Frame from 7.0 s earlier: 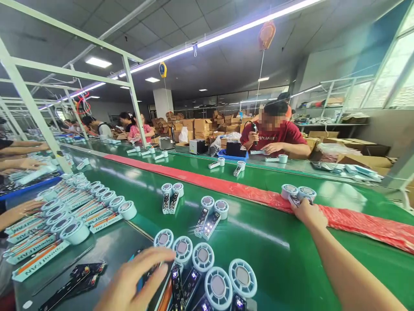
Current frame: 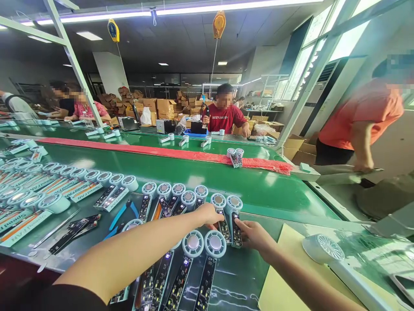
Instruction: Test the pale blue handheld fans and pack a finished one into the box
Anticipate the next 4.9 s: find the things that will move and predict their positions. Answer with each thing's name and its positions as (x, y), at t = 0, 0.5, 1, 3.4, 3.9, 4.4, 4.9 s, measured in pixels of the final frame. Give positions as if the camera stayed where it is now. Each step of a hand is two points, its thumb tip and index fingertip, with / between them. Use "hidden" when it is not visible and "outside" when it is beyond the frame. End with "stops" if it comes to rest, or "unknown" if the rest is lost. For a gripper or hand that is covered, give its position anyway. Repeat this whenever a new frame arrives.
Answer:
small oval sticker: hidden hidden hidden hidden hidden (277, 287) (220, 268)
left hand: (224, 220)/(219, 225) (221, 202)/(217, 198) (223, 200)/(221, 192) (213, 310)/(214, 289) (214, 306)/(216, 293) outside/(216, 293) (220, 303)/(217, 274)
right hand: (235, 219)/(233, 229) (239, 217)/(236, 216) (237, 216)/(232, 217) unknown

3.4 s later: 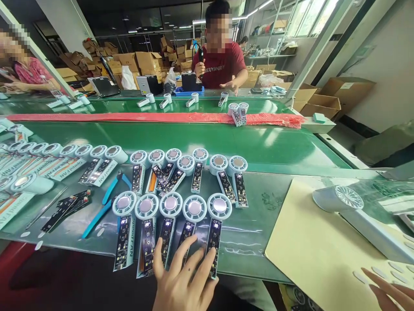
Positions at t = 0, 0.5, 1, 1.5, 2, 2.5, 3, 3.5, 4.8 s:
pale blue handheld fan: (215, 230) (215, 230) (215, 230) (215, 230) (219, 228) (234, 261) (282, 246) (339, 225) hidden
small oval sticker: hidden hidden (286, 243) (223, 230) (242, 210) (272, 243) hidden hidden hidden
left hand: (217, 269)/(217, 252) (218, 268)/(220, 254) (225, 272)/(220, 255) (225, 264)/(220, 238) (223, 261)/(217, 222) (225, 291)/(223, 249) (291, 285)/(270, 239) outside/(353, 253) unknown

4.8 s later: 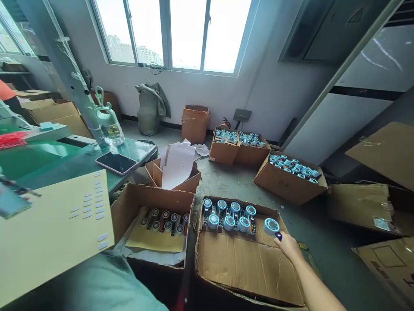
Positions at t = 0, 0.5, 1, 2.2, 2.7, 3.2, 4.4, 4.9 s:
pale blue handheld fan: (276, 231) (262, 225) (261, 224) (260, 228) hidden hidden hidden hidden
pale blue handheld fan: hidden hidden (193, 228) (271, 225) hidden hidden hidden hidden
right hand: (273, 233)/(275, 235) (263, 224)/(258, 219) (256, 219)/(262, 218) (269, 221)/(272, 223) unknown

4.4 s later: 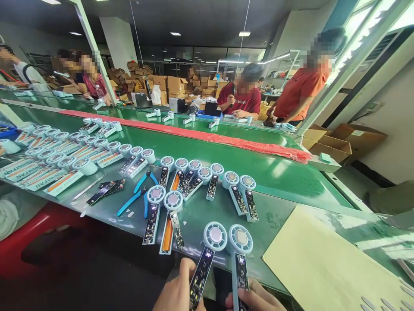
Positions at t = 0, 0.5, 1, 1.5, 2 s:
pale blue handheld fan: (206, 258) (215, 265) (219, 268) (221, 270) (220, 271)
left hand: (195, 299)/(198, 272) (214, 273)/(216, 271) (221, 282)/(216, 268) (225, 285)/(219, 271) (221, 284)/(217, 271)

